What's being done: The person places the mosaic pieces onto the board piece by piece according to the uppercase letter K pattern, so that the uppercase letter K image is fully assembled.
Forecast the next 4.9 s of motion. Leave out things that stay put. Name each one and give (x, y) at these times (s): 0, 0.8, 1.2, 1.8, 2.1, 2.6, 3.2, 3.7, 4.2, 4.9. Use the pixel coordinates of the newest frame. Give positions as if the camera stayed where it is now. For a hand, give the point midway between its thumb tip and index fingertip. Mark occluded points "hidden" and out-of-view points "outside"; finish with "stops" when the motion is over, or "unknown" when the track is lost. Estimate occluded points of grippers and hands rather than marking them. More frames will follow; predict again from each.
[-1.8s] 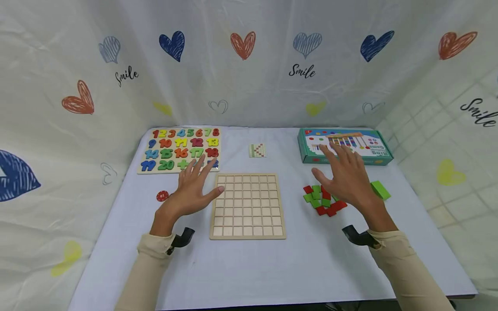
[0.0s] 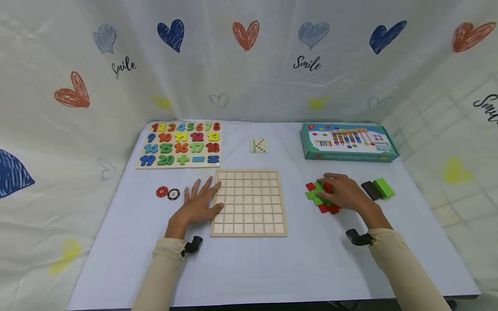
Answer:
green square mosaic tile: (318, 186) (320, 186) (320, 187) (319, 183) (307, 176) (263, 173) (230, 174) stops
right hand: (325, 189) (326, 189) (327, 188) (326, 183) (314, 177) (271, 172) (236, 171) (236, 174) (238, 173) (290, 175)

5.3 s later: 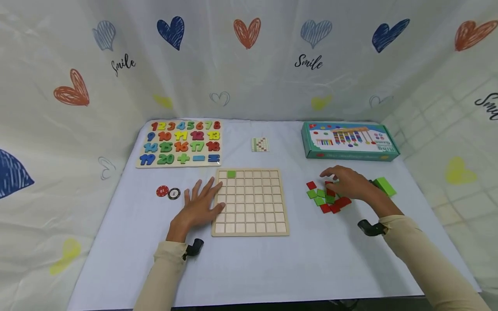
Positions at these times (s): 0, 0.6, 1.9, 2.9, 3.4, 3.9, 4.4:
green square mosaic tile: (338, 186) (338, 186) (333, 179) (238, 176) (230, 181) stops
right hand: (331, 183) (345, 190) (340, 180) (245, 175) (236, 179) (236, 182) (241, 176)

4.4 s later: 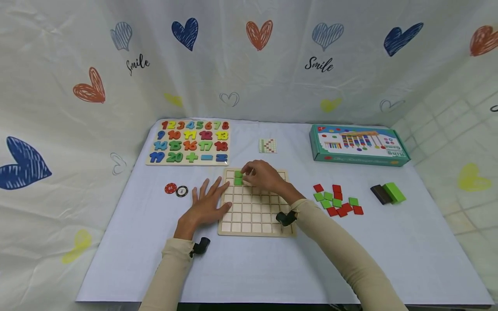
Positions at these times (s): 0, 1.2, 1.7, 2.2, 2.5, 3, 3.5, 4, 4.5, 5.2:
green square mosaic tile: (328, 196) hidden (329, 196) (328, 198) (329, 197) (329, 197) (330, 194) (297, 183) (251, 186) (237, 190)
right hand: (249, 177) (311, 186) (333, 201) (333, 200) (335, 200) (334, 200) (336, 194) (304, 184) (257, 186) (244, 189)

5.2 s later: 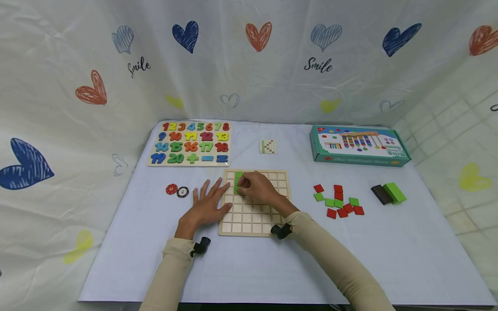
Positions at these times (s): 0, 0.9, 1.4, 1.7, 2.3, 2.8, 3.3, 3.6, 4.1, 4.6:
green square mosaic tile: (318, 197) (318, 197) (319, 196) (319, 196) (320, 195) (318, 194) (316, 193) (305, 189) (268, 188) (238, 197)
right hand: (244, 189) (258, 184) (293, 189) (315, 194) (329, 198) (327, 195) (325, 193) (314, 189) (276, 188) (245, 195)

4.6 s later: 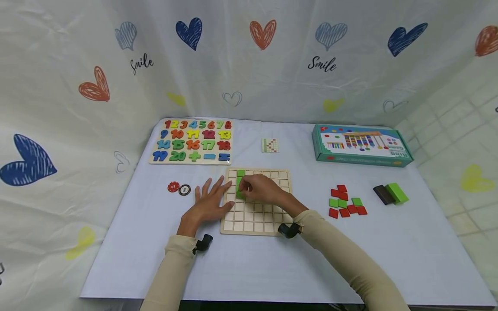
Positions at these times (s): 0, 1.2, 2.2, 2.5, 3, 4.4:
right hand: (247, 193) (247, 196) (344, 198) (361, 204) (364, 205) (367, 201)

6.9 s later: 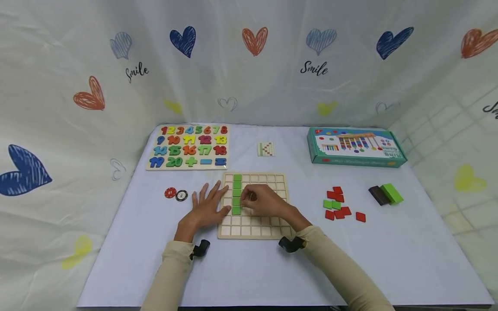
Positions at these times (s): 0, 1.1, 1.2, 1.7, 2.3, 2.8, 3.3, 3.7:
green square mosaic tile: (328, 204) (328, 204) (328, 204) (327, 202) (325, 201) (321, 198) (297, 196) (261, 205)
right hand: (248, 204) (341, 207) (339, 208) (336, 205) (335, 203) (330, 197) (304, 197) (268, 205)

